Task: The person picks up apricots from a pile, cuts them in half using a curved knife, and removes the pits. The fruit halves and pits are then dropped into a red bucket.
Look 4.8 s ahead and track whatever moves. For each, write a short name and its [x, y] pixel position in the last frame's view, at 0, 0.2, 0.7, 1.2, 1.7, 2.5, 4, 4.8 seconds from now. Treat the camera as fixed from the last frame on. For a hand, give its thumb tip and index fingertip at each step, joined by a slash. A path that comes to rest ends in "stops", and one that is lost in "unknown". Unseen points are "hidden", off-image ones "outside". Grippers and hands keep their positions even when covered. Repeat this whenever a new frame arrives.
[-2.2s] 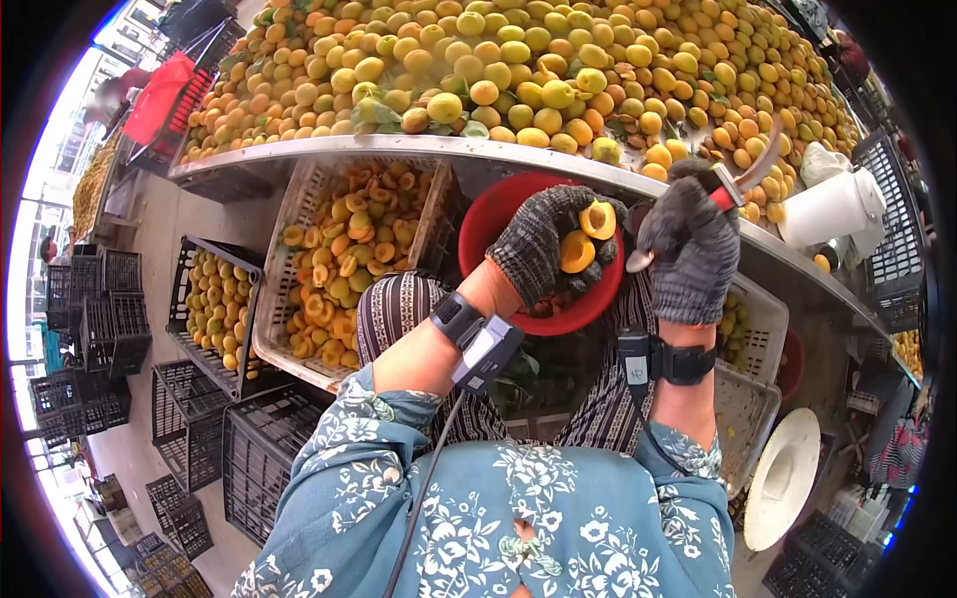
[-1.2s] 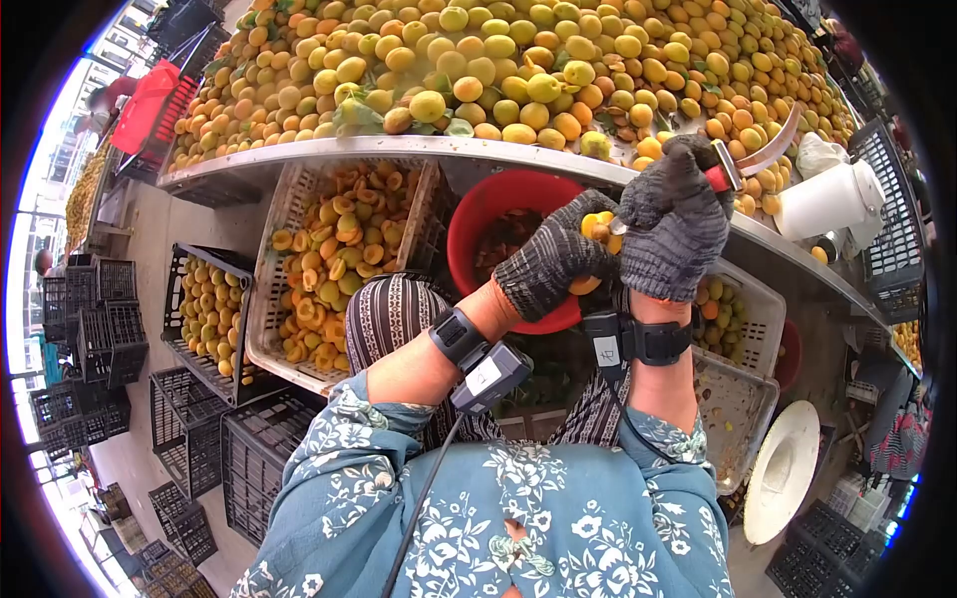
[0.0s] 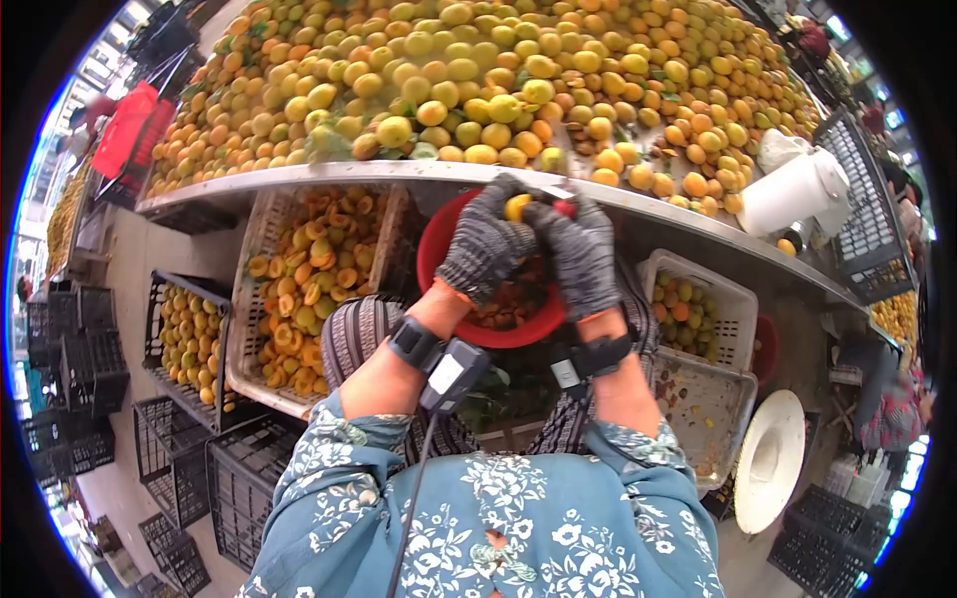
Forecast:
curved knife with red handle: [562, 205] [552, 213] [710, 168] [688, 165] [594, 231] [574, 277] [540, 263] [543, 249]
yellow-orange apricot: [519, 209] [503, 205] [503, 228] [494, 222] hidden hidden hidden hidden
orange apricot: [695, 185] [695, 185] [693, 182] [657, 170] [541, 258] [532, 222] [518, 217] [534, 232]
left hand: [537, 231]/[534, 205] [530, 229]/[515, 194] [511, 191]/[519, 195] [511, 184]/[517, 186] [285, 223]/[278, 208] [522, 212]/[546, 194] [502, 211]/[515, 211] [517, 222]/[536, 222]
right hand: [534, 201]/[535, 199] [530, 223]/[534, 217] [696, 175]/[709, 164] [678, 179]/[649, 157] [575, 266]/[541, 229] [572, 281]/[565, 281] [534, 272]/[524, 260] [531, 262]/[522, 254]

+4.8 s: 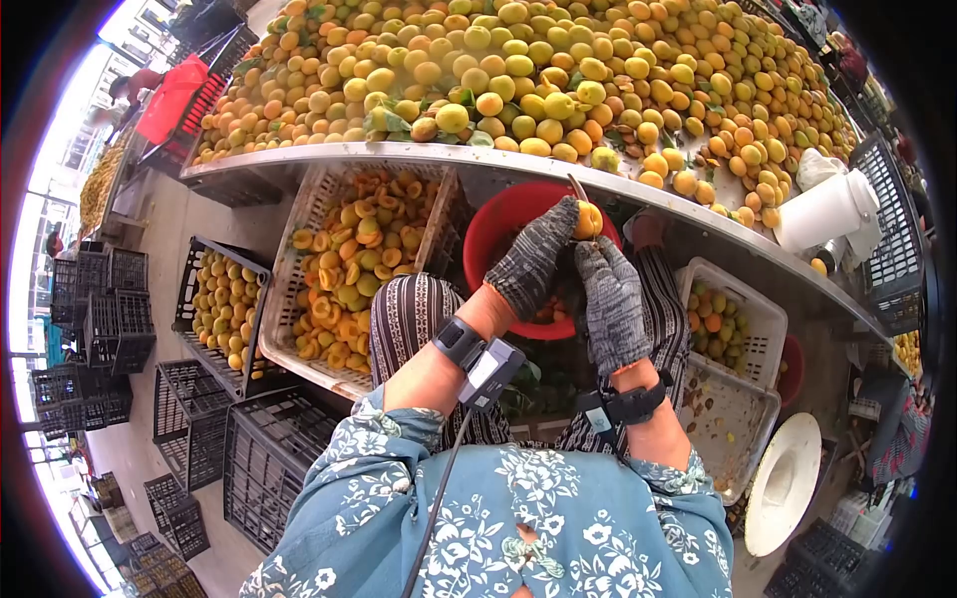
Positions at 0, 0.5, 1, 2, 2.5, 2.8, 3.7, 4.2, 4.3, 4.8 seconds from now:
curved knife with red handle: [592, 239] [584, 242] [604, 273] [668, 247] [718, 231] [726, 215] [698, 213] [702, 221] [722, 217] [619, 278]
orange apricot: [586, 221] [587, 230] [568, 219] [609, 251] [604, 268] [619, 279] [611, 288] [612, 283] [606, 280] [597, 275]
left hand: [570, 211]/[587, 214] [584, 218]/[596, 218] [558, 198]/[576, 211] [590, 227]/[613, 218] [619, 282]/[625, 263] [626, 308]/[637, 270] [623, 313]/[630, 290] [626, 310]/[632, 288] [621, 304]/[622, 286] [604, 299]/[615, 280]
right hand: [581, 250]/[572, 243] [582, 258]/[588, 245] [594, 282]/[590, 281] [648, 258]/[630, 227] [682, 231]/[677, 210] [688, 203]/[681, 184] [669, 205]/[652, 195] [686, 204]/[665, 202] [701, 201]/[684, 195] [612, 289]/[607, 261]

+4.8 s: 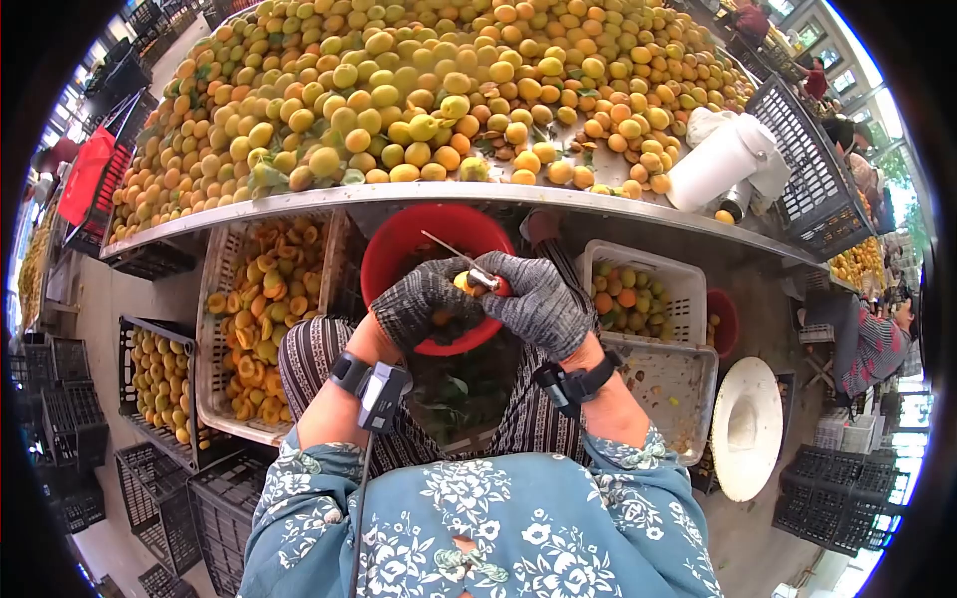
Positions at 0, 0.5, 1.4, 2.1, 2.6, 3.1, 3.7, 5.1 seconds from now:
curved knife with red handle: [489, 281] [540, 225] [576, 145] [514, 219] [480, 270] [480, 277] [470, 273] [486, 253]
orange apricot: [468, 283] [272, 245] hidden hidden hidden hidden hidden hidden
pale orange apricot: [561, 172] [561, 172] [556, 157] [437, 222] [429, 222] [430, 226] [428, 224] [465, 229]
left hand: [478, 304]/[489, 284] [281, 249]/[283, 224] [482, 238]/[485, 230] [446, 230]/[457, 205] [450, 247]/[447, 210] [450, 251]/[450, 212] [448, 241]/[447, 222] [463, 229]/[478, 226]
right hand: [484, 293]/[474, 268] [511, 233]/[519, 211] [561, 170]/[561, 147] [490, 242]/[497, 213] [478, 279]/[475, 272] [475, 285]/[472, 279] [467, 280]/[462, 283] [476, 266]/[469, 260]

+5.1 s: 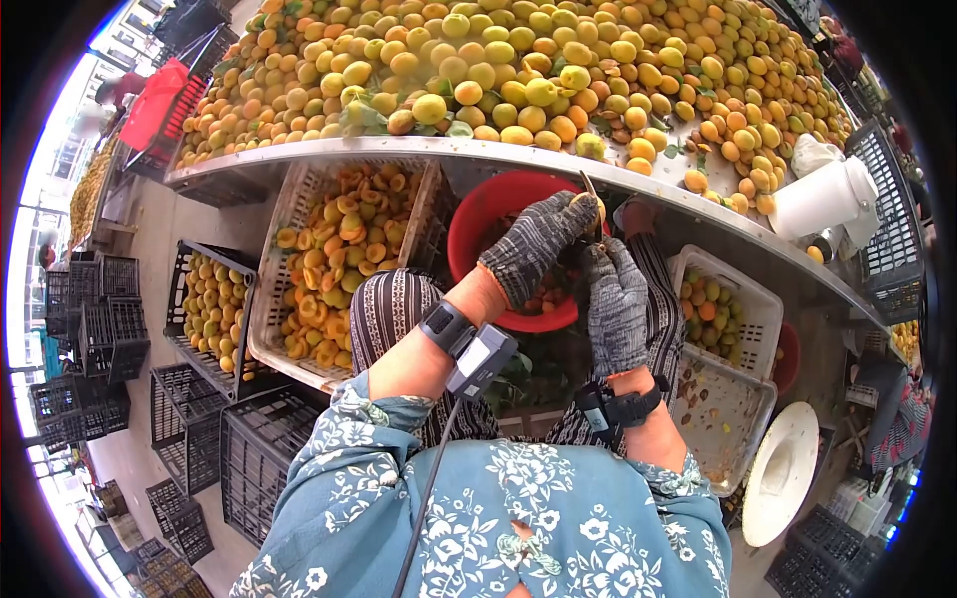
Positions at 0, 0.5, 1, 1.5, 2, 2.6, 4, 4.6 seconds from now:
curved knife with red handle: [601, 239] [598, 241] [588, 237] [633, 260] [649, 238] [661, 230] [706, 196] [702, 202]
pale orange apricot: [589, 211] [593, 223] [588, 228] [567, 208] [596, 236] [596, 253] [608, 271] [599, 264]
left hand: [585, 210]/[599, 210] [586, 217]/[596, 212] [589, 209]/[596, 221] [561, 188]/[576, 205] [575, 204]/[592, 216] [593, 223]/[609, 240] [615, 302]/[628, 263] [595, 291]/[620, 269]
right hand: [589, 251]/[581, 243] [586, 249]/[582, 241] [580, 248]/[568, 244] [608, 264]/[612, 255] [629, 261]/[616, 223] [633, 240]/[630, 215] [668, 190]/[667, 182] [669, 206]/[659, 194]

